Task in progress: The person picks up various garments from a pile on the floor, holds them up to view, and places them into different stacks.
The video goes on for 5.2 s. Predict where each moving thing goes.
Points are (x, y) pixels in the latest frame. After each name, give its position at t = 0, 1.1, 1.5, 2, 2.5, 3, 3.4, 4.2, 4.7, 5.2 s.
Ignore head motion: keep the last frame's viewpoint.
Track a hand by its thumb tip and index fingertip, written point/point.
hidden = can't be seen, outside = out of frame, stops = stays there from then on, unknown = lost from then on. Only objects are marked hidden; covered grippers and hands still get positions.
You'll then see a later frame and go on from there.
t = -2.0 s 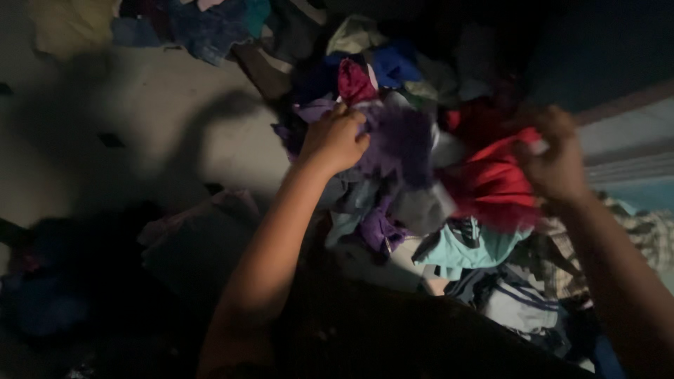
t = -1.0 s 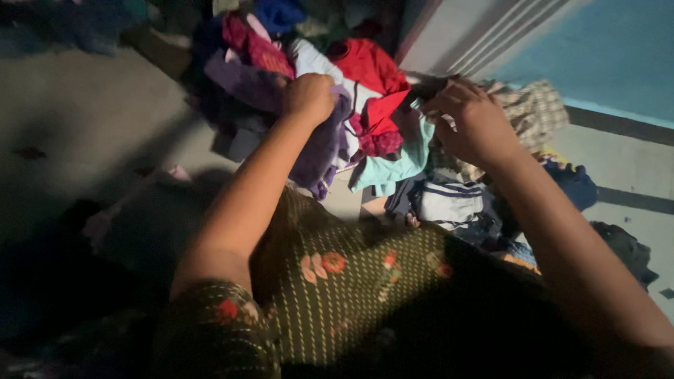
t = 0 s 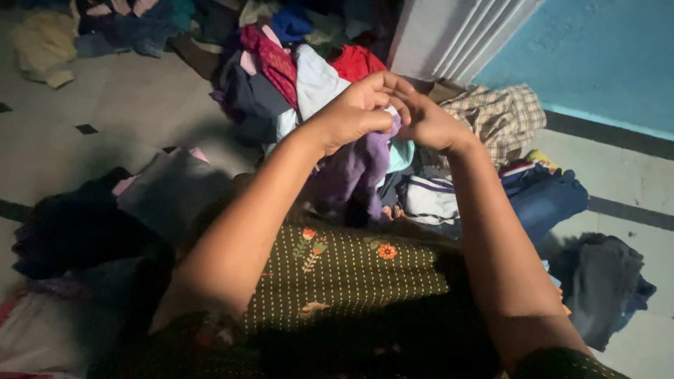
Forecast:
purple shorts: (358, 168) (404, 108) (430, 110) (426, 97) (408, 84) (410, 62) (419, 95) (420, 83) (469, 116) (445, 114)
left hand: (387, 121)/(404, 91) (332, 83)/(343, 71) (373, 127)/(425, 116) (370, 97)/(410, 78) (422, 72)/(420, 22) (412, 63)/(424, 27) (393, 64)/(401, 65) (377, 63)/(370, 40) (411, 118)/(411, 79) (395, 89)/(404, 80)
right hand: (390, 135)/(379, 85) (447, 85)/(457, 73) (465, 72)/(480, 61) (473, 71)/(489, 57) (413, 98)/(428, 65) (432, 76)/(488, 26) (463, 54)/(471, 36) (491, 75)/(501, 38) (507, 78)/(508, 67) (502, 97)/(493, 89)

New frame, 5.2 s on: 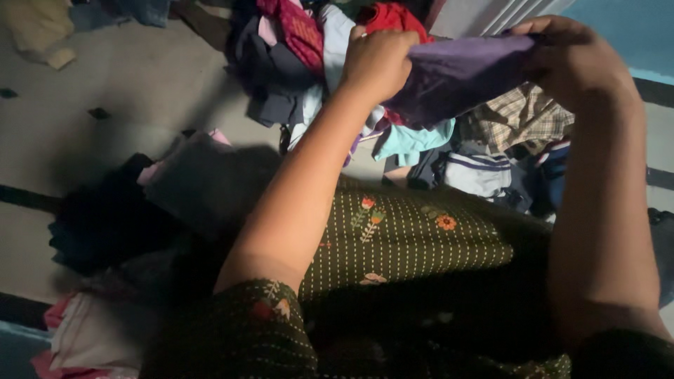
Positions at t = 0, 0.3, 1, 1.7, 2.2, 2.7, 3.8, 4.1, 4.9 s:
purple shorts: (463, 76) (427, 81) (429, 60) (431, 54) (407, 64) (303, 74) (200, 163) (112, 253) (105, 330)
left hand: (401, 59)/(410, 46) (411, 42)/(410, 25) (387, 33)/(364, 31) (400, 129)/(400, 120) (377, 85)/(381, 87) (315, 67)/(325, 65) (156, 177)/(176, 157) (56, 310)/(73, 287) (122, 289)/(63, 329)
right hand: (529, 42)/(517, 35) (492, 71)/(497, 43) (449, 40)/(443, 16) (512, 10)/(506, 15) (424, 51)/(416, 31) (329, 126)/(309, 95) (242, 148)/(240, 143) (237, 205)/(233, 196) (247, 223)/(243, 210)

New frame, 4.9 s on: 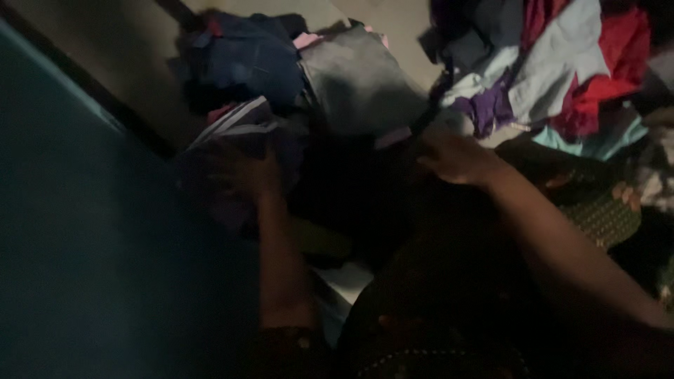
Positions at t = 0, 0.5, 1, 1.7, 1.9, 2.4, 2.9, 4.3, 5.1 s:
purple shorts: (237, 163) (361, 134) stops
pale blue denim shorts: (558, 61) (558, 61) (558, 61) (561, 44) (581, 46) outside outside outside outside
left hand: (275, 141)/(217, 141) (338, 120)/(311, 107) (563, 106)/(577, 91) (570, 34)/(568, 29) (597, 15)/(591, 18) outside outside outside outside
right hand: (420, 161)/(418, 145) (459, 153)/(454, 128) (603, 127)/(609, 116) (633, 134)/(637, 116) (629, 124)/(638, 104) outside outside outside outside

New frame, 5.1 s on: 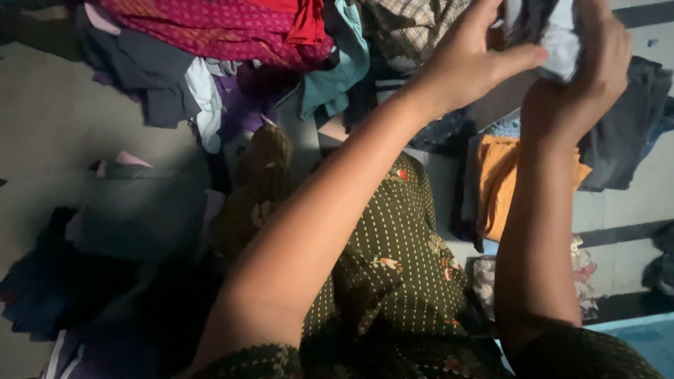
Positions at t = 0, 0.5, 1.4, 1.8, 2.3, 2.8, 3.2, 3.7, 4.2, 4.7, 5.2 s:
pale blue denim shorts: (542, 42) (452, 112) (438, 122) stops
mint green long-sleeved shirt: (339, 76) (381, 49) (369, 20) (373, 56) (351, 50) (385, 48) (352, 45) (406, 18) outside (361, 30) (360, 35)
left hand: (540, 56)/(539, 3) (364, 66)/(360, 27) (373, 51)/(342, 8) outside outside outside outside/(360, 2) outside outside outside (242, 17)/outside
right hand: (550, 50)/(581, 4) (405, 137)/(404, 117) (392, 6)/outside (353, 15)/outside (367, 40)/outside (374, 14)/outside (382, 6)/outside outside outside outside outside

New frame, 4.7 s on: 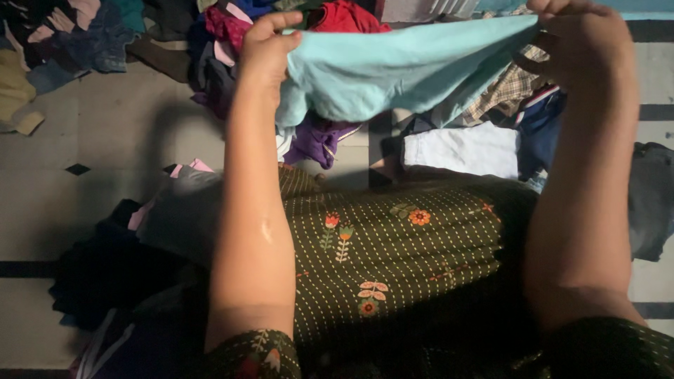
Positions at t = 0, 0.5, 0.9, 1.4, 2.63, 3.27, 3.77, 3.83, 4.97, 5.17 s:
mint green long-sleeved shirt: (400, 72) (399, 78) (390, 83) (400, 64) (367, 234) (357, 244) (386, 246) (393, 247) (343, 240) (346, 242)
left hand: (299, 39)/(300, 18) (309, 60)/(306, 34) (299, 70)/(313, 60) (296, 47)/(295, 42) (233, 235)/(249, 227) (93, 264)/(102, 239) (335, 216)/(352, 207) (378, 220)/(377, 204) (378, 265)/(392, 257) (390, 264)/(398, 254)
right hand: (552, 10)/(542, 10) (518, 29)/(521, 8) (481, 63)/(472, 45) (526, 33)/(521, 24) (467, 192)/(462, 183) (560, 181)/(562, 171) (467, 191)/(461, 186) (459, 194)/(455, 187) (464, 188)/(457, 187) (433, 206)/(425, 206)

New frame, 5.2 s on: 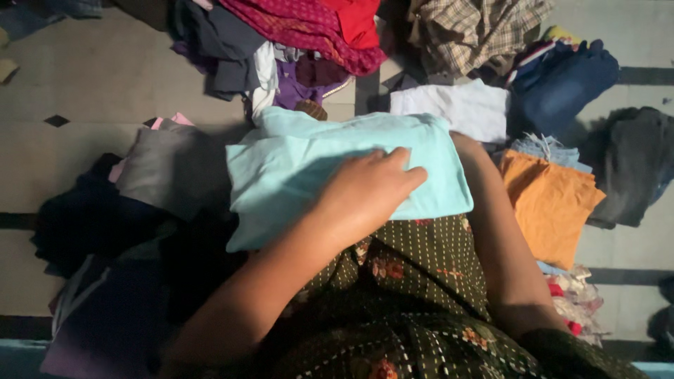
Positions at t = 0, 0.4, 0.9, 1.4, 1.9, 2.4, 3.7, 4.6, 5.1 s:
mint green long-sleeved shirt: (348, 171) (339, 162) (350, 161) (358, 175) (344, 167) (370, 161) (340, 165) (346, 171) (280, 173)
left hand: (402, 190)/(410, 179) (424, 185)/(433, 159) (428, 188)/(435, 154) (329, 86)/(365, 62) (244, 133)/(228, 120) (297, 187)/(274, 153) (299, 178)/(286, 138) (300, 173)/(257, 147) (249, 195)/(187, 151)
right hand: (435, 133)/(425, 132) (431, 132)/(416, 137) (540, 72)/(548, 62) (454, 139)/(454, 112) (455, 154)/(434, 137) (473, 144)/(474, 113) (383, 123)/(375, 100) (368, 98)/(371, 73) (325, 157)/(310, 81)

